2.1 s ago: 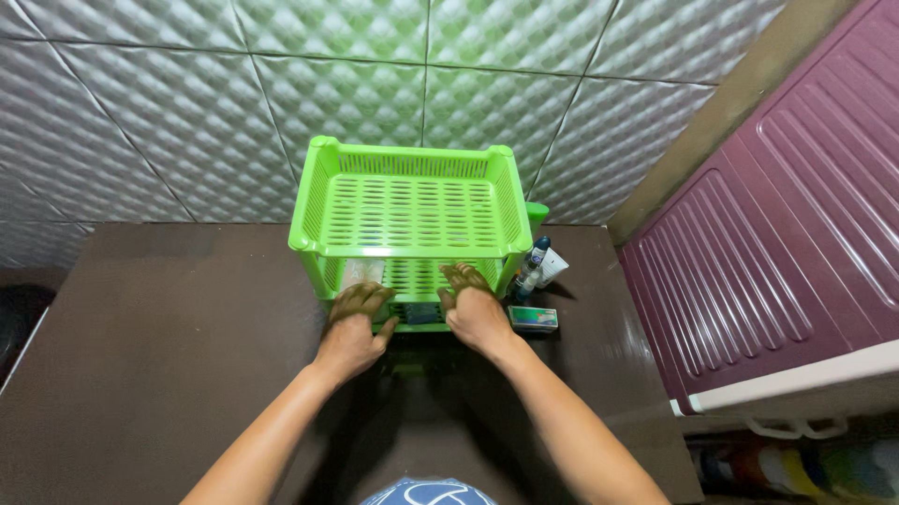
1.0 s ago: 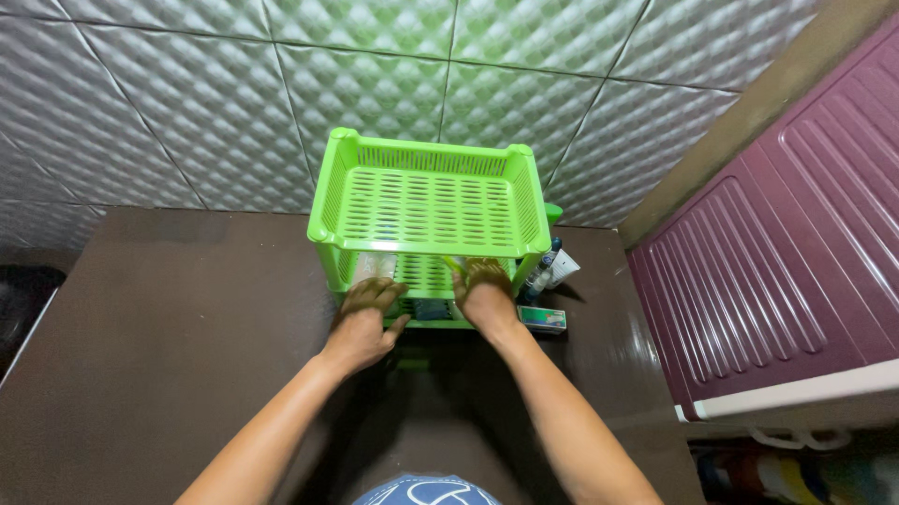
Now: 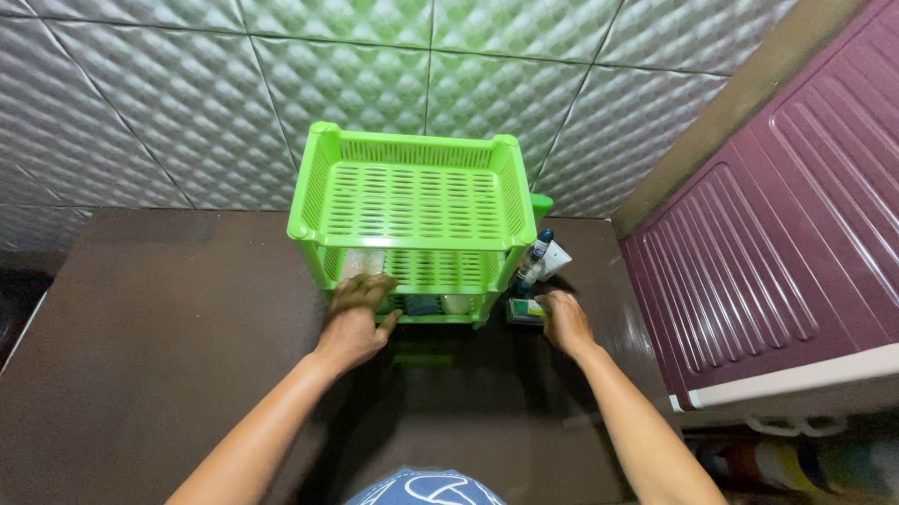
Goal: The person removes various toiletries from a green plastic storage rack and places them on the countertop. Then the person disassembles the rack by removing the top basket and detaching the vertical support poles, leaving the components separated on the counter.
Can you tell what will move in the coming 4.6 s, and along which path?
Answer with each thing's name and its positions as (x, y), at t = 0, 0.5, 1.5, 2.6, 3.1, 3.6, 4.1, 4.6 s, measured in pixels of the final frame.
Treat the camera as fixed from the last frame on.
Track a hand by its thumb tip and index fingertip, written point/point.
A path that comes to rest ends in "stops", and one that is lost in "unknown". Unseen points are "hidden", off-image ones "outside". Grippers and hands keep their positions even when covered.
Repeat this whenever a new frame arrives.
blue rounded case: hidden hidden hidden hidden (379, 294) (329, 345) (298, 314) (300, 312)
left hand: (397, 313)/(393, 282) (393, 312)/(392, 281) (330, 269)/(319, 244) (333, 267)/(321, 243) (345, 300)/(345, 300) (309, 334)/(314, 327) (286, 303)/(284, 305) (292, 301)/(287, 303)
right hand: (548, 313)/(538, 299) (546, 307)/(547, 291) (376, 247)/(384, 223) (386, 244)/(393, 215) (386, 323)/(388, 269) (393, 292)/(400, 262) (373, 272)/(408, 270) (378, 271)/(397, 261)

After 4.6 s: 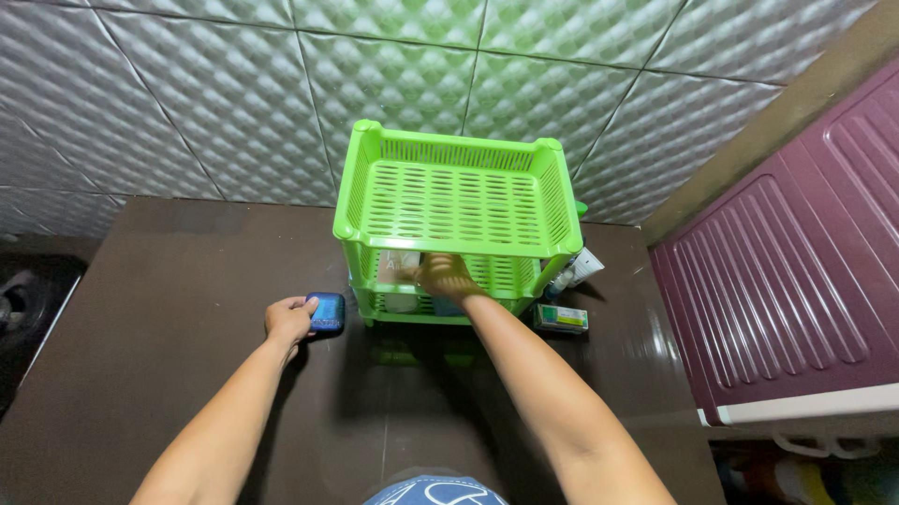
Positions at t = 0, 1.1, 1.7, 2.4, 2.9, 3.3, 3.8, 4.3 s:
clear square plastic box: (399, 267) (398, 340) (372, 341) (323, 321) (324, 299) stops
left hand: (316, 300)/(311, 302) (321, 290)/(310, 287) (333, 296)/(321, 293) (313, 313)/(314, 311) (314, 291)/(312, 291) (316, 291)/(309, 290) (314, 297)/(306, 293) (333, 327)/(315, 273)
right hand: (403, 274)/(421, 264) (416, 340)/(418, 324) (387, 335)/(399, 319) (420, 341)/(426, 325) (441, 320)/(464, 298) (428, 310)/(454, 303) (427, 302)/(453, 282) (437, 332)/(460, 308)

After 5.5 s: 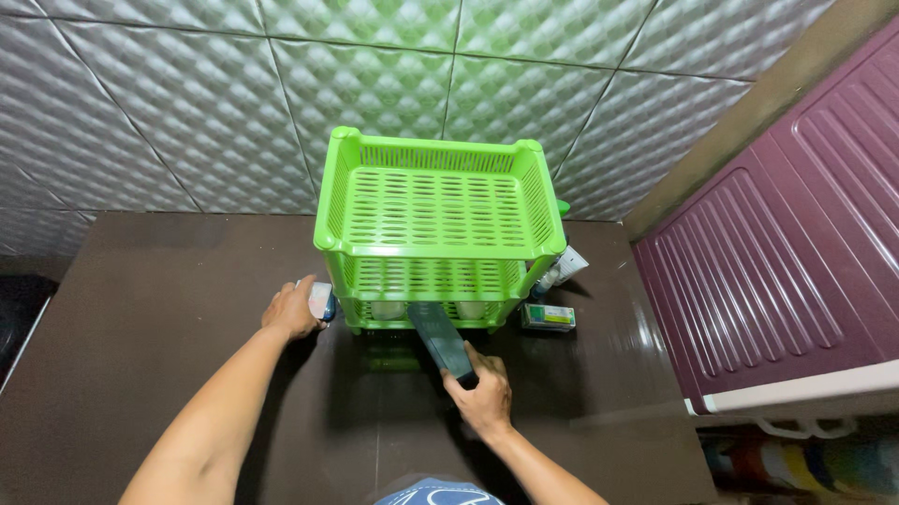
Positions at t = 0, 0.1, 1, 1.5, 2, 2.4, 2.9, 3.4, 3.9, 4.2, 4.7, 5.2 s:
blue rounded case: (329, 307) (330, 308) (325, 308) (328, 312) (332, 310) (332, 315) (327, 351) (414, 354) (490, 358) (531, 359) stops
clear square plastic box: (319, 299) (321, 298) (317, 299) (319, 302) (324, 300) (324, 305) (317, 343) (450, 379) (506, 362) (534, 348) stops
dark gray rectangular case: (442, 342) (443, 344) (522, 374) (553, 365) (547, 363) (552, 396) stops
left hand: (325, 329)/(312, 276) (328, 330)/(313, 272) (322, 332)/(306, 274) (316, 330)/(311, 282) (320, 325)/(318, 282) (320, 328)/(317, 287) (310, 370)/(313, 324) (436, 405)/(446, 353) (492, 398)/(488, 324) (460, 318)/(443, 296) (484, 291)/(466, 268) (470, 293)/(457, 272)
right hand: (447, 372)/(467, 342) (446, 373)/(466, 343) (544, 407)/(551, 369) (576, 393)/(575, 356) (575, 388)/(569, 351) (590, 415)/(570, 377) (530, 387)/(534, 369) (460, 385)/(461, 360) (519, 364)/(519, 342) (545, 352)/(545, 333) stops

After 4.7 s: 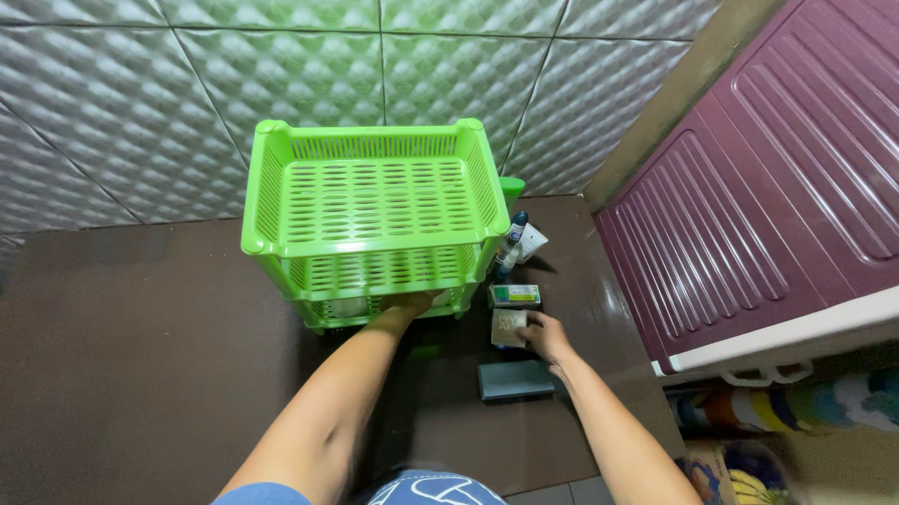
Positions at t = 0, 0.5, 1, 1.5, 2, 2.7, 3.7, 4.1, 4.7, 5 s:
cream oval glasses case: (438, 297) (425, 301) (415, 312) (429, 362) (490, 348) (552, 305) (550, 304) (538, 304) stops
translucent white rectangular case: (347, 306) (347, 306) (347, 306) (347, 306) (347, 306) (340, 312) (338, 312) (343, 315) (430, 347) (531, 341)
left hand: (448, 280)/(429, 260) (436, 284)/(421, 265) (422, 302)/(409, 291) (435, 385)/(425, 374) (457, 387)/(441, 350) (373, 309)/(352, 294) (377, 276)/(363, 269) (382, 308)/(356, 286) (440, 401)/(409, 332) (368, 361)/(338, 322)
right hand: (519, 331)/(520, 314) (519, 333)/(517, 317) (517, 331)/(520, 314) (469, 360)/(487, 335) (488, 356)/(505, 325) (544, 312)/(562, 295) (550, 310)/(573, 295) (486, 342)/(496, 322) (448, 358)/(439, 347) (552, 349)/(542, 334)

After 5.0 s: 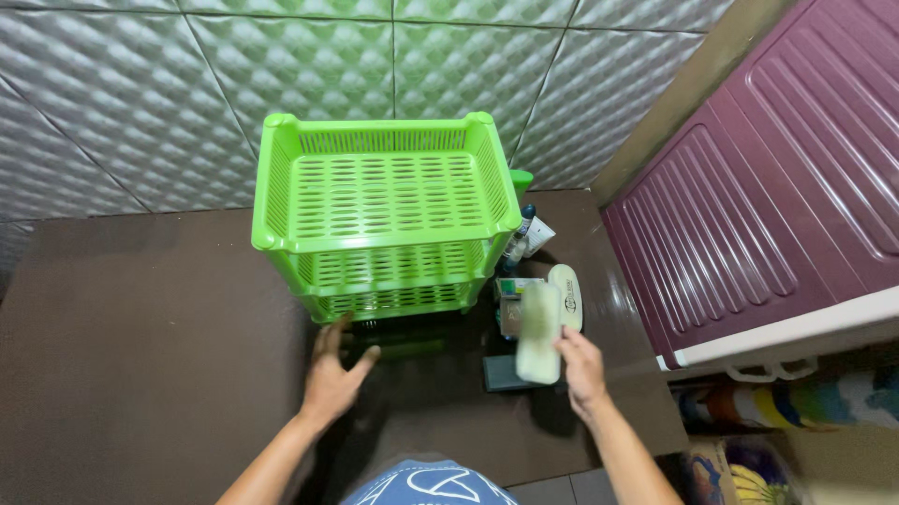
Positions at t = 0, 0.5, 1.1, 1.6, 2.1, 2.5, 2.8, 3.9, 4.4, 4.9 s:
translucent white rectangular case: (539, 332) (604, 320) (583, 315) (578, 314) (585, 323) stops
left hand: (375, 351)/(345, 311) (321, 316)/(289, 294) (316, 307)/(302, 291) (314, 307)/(305, 296) (315, 305)/(307, 299) (319, 307)/(309, 301) (318, 308)/(308, 305) (294, 250)/(292, 239) (294, 255)/(284, 236) (308, 260)/(280, 231)
right hand: (557, 341)/(548, 326) (616, 321)/(609, 313) (595, 318)/(592, 303) (590, 315)/(594, 301) (603, 265)/(592, 269) (534, 255)/(537, 235) (503, 261)/(514, 234) (313, 265)/(305, 207) (280, 252)/(260, 227) (259, 244)/(272, 234)

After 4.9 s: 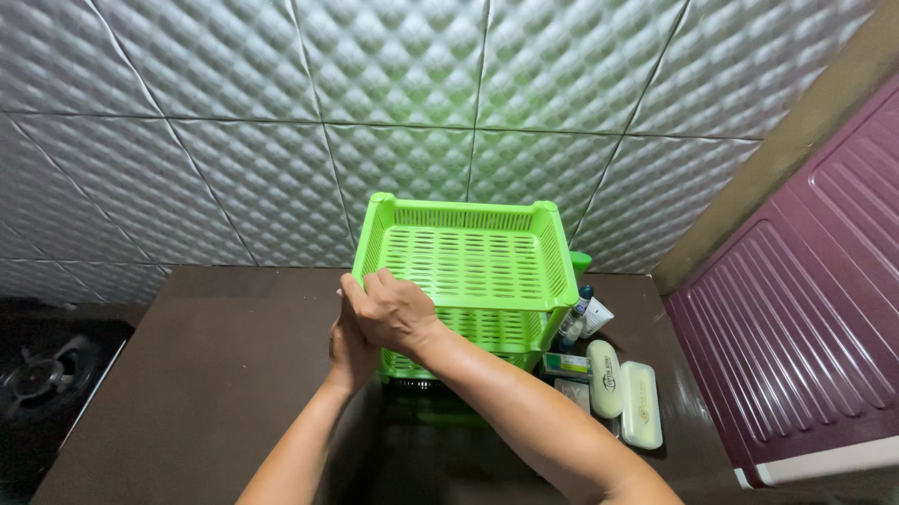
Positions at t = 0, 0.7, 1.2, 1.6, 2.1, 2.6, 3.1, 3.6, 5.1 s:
left hand: (380, 313)/(360, 286) (391, 314)/(375, 297) (386, 309)/(373, 296) (339, 243)/(337, 225) (384, 229)/(390, 209) (390, 226)/(389, 194) (394, 229)/(393, 206) (362, 176)/(366, 148) (563, 237)/(549, 214)
right hand: (346, 296)/(357, 288) (354, 296)/(356, 292) (335, 306)/(342, 262) (491, 204)/(495, 169) (459, 215)/(455, 201) (446, 217)/(448, 200) (406, 209)/(404, 199) (523, 189)/(527, 166) (581, 333)/(577, 307)

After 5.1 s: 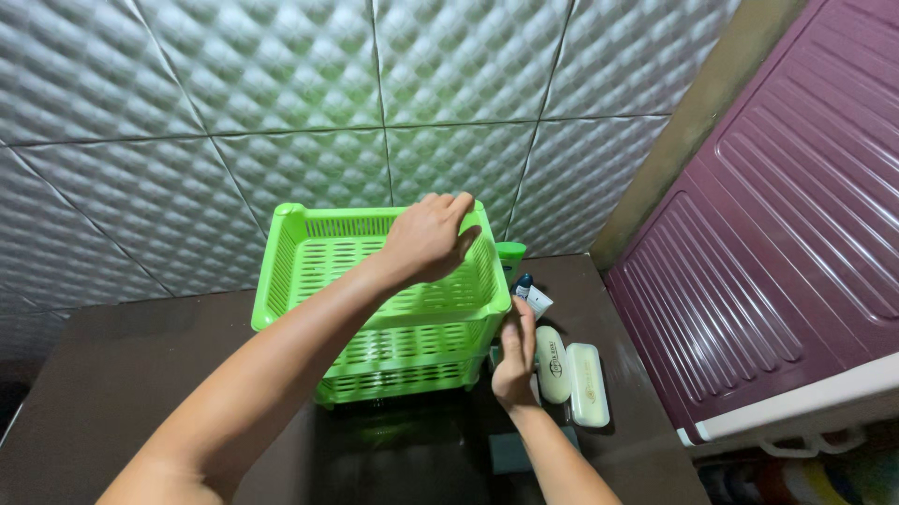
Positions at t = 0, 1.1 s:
left hand: (480, 232)/(466, 209) (473, 182)/(448, 201)
right hand: (511, 326)/(506, 299) (458, 246)/(444, 239)

